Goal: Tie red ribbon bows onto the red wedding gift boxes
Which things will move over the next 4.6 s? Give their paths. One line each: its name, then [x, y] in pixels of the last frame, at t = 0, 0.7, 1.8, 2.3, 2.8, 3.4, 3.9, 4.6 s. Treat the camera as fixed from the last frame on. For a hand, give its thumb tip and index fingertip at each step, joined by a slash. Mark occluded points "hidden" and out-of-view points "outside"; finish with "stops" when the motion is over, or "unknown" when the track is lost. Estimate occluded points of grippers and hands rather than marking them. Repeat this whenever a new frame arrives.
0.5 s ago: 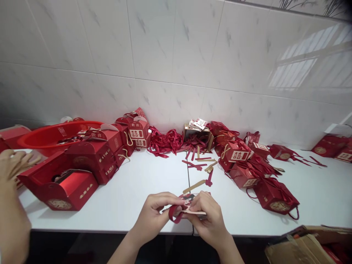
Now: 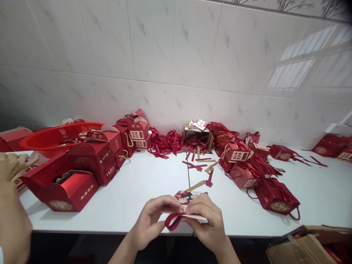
small gift pouch with cartoon wedding couple: [187, 205] [187, 216] [184, 213] [246, 112] [244, 133] stops
shiny red gift box: [74, 191] [74, 191] [74, 191] [74, 191] [76, 191] [77, 191] [142, 198] [179, 199]
left hand: [172, 220]/[182, 206] [176, 213]/[181, 203] [171, 197]/[170, 184] unknown
right hand: [184, 217]/[185, 215] [186, 213]/[192, 201] [201, 199]/[199, 202] [248, 133]/[250, 126] [198, 199]/[196, 215] [201, 203]/[199, 223] [197, 200]/[197, 213] [207, 193]/[204, 188]

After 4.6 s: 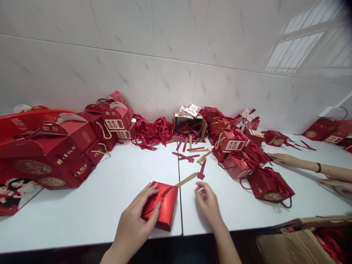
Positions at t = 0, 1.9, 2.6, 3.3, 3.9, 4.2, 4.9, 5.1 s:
shiny red gift box: [162, 205] [151, 201] [152, 204] [144, 211] [146, 209] [149, 208] stops
red satin ribbon: hidden [231, 155] [217, 185] [203, 214] [156, 211] [159, 203] [147, 194] [150, 191]
left hand: [158, 205]/[159, 191] [145, 198]/[152, 192] [150, 195]/[158, 189] [141, 189]/[145, 190] [131, 197]/[130, 194] [131, 198]/[130, 195] [124, 193]/[124, 201] [105, 206]/[99, 214]
right hand: [196, 192]/[194, 185] [267, 157]/[241, 152] unknown

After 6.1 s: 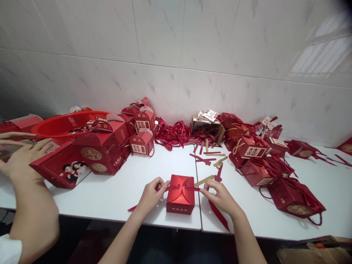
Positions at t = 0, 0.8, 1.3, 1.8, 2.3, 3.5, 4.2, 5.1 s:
shiny red gift box: [181, 194] [182, 196] [182, 196] [182, 196] [182, 196] [184, 195] [185, 196] [187, 211]
red satin ribbon: [182, 187] [181, 183] [183, 182] [188, 181] [189, 161] [184, 185] [185, 187] [186, 196]
left hand: [168, 181]/[160, 190] [149, 172]/[152, 169] [160, 154]/[163, 151] [181, 145]/[185, 144] [189, 162]/[184, 141] [163, 183]/[161, 180] [167, 182]/[165, 185] [176, 195]/[187, 193]
right hand: [203, 189]/[208, 196] [217, 180]/[212, 179] [220, 155]/[215, 151] [205, 146]/[202, 146] [193, 155]/[186, 162] [214, 181]/[212, 173] [201, 191]/[206, 199] [183, 195]/[182, 201]

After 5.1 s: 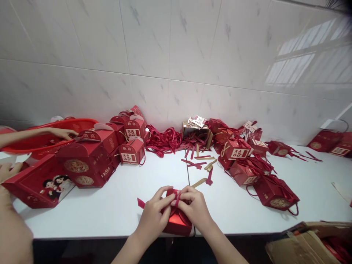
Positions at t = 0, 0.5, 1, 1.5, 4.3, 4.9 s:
shiny red gift box: [178, 215] [180, 215] [180, 214] [180, 210] [255, 160] [255, 160]
red satin ribbon: [177, 200] [179, 197] [178, 200] [178, 200] [263, 153] hidden
red gift box with cord handle: [84, 157] [84, 157] [84, 157] [84, 157] [93, 166] [160, 199]
left hand: [167, 201]/[178, 197] [173, 201]/[182, 200] [171, 199]/[176, 202] [169, 196]/[167, 204] [103, 179]/[49, 173] [151, 220]/[143, 187]
right hand: [175, 200]/[173, 206] [183, 204]/[183, 203] [184, 203]/[183, 205] [196, 200]/[195, 201] [185, 216]/[182, 221] [175, 157]/[176, 156]

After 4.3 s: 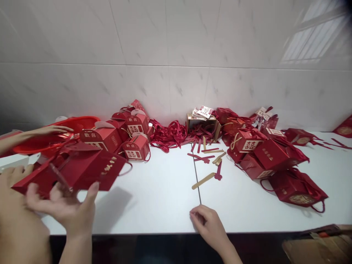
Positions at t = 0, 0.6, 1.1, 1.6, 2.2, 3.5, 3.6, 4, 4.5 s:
red gift box with cord handle: [91, 169] [167, 197] [168, 198] [166, 199] [171, 201] [177, 199] [177, 198] [176, 198] [174, 197]
red satin ribbon: hidden hidden [180, 139] [190, 162] [211, 207] [213, 212] [213, 212] [215, 203] [189, 188]
left hand: [104, 181]/[46, 178] [159, 218]/[149, 184] [158, 224]/[148, 185] [145, 205]/[146, 181] [169, 193]/[174, 186] [175, 188]/[181, 185] [175, 187]/[180, 187] [170, 181]/[173, 178] [156, 195]/[154, 189]
right hand: [193, 214]/[191, 219] [181, 152]/[182, 150] [186, 130]/[185, 136] unknown

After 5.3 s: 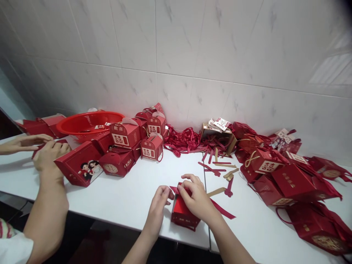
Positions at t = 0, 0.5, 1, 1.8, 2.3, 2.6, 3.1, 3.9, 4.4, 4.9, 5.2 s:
red gift box with cord handle: [185, 208] [187, 204] [191, 206] [194, 210] [194, 210] [194, 210] [194, 210] [191, 206] [194, 204] [196, 213] [195, 222]
red satin ribbon: [206, 201] [191, 194] [192, 196] [191, 194] [197, 193] [201, 193] [204, 170] [191, 195] [192, 194] [195, 202] [193, 205]
left hand: [170, 189]/[173, 194] [150, 188]/[148, 188] [182, 191]/[177, 201] [173, 195]/[173, 201] [161, 167]/[162, 166] [189, 159]/[194, 158] [203, 171]/[201, 185] [142, 198]/[139, 199] [188, 196]/[182, 190] [182, 207]/[181, 214] [193, 204]/[199, 207]
right hand: [180, 186]/[179, 195] [236, 188]/[235, 203] [205, 194]/[207, 205] [223, 198]/[213, 205] [241, 184]/[236, 180] [228, 163]/[220, 164] [209, 170]/[200, 173] [240, 202]/[240, 206] [205, 194]/[203, 186] [212, 193]/[214, 205] [195, 204]/[194, 212]

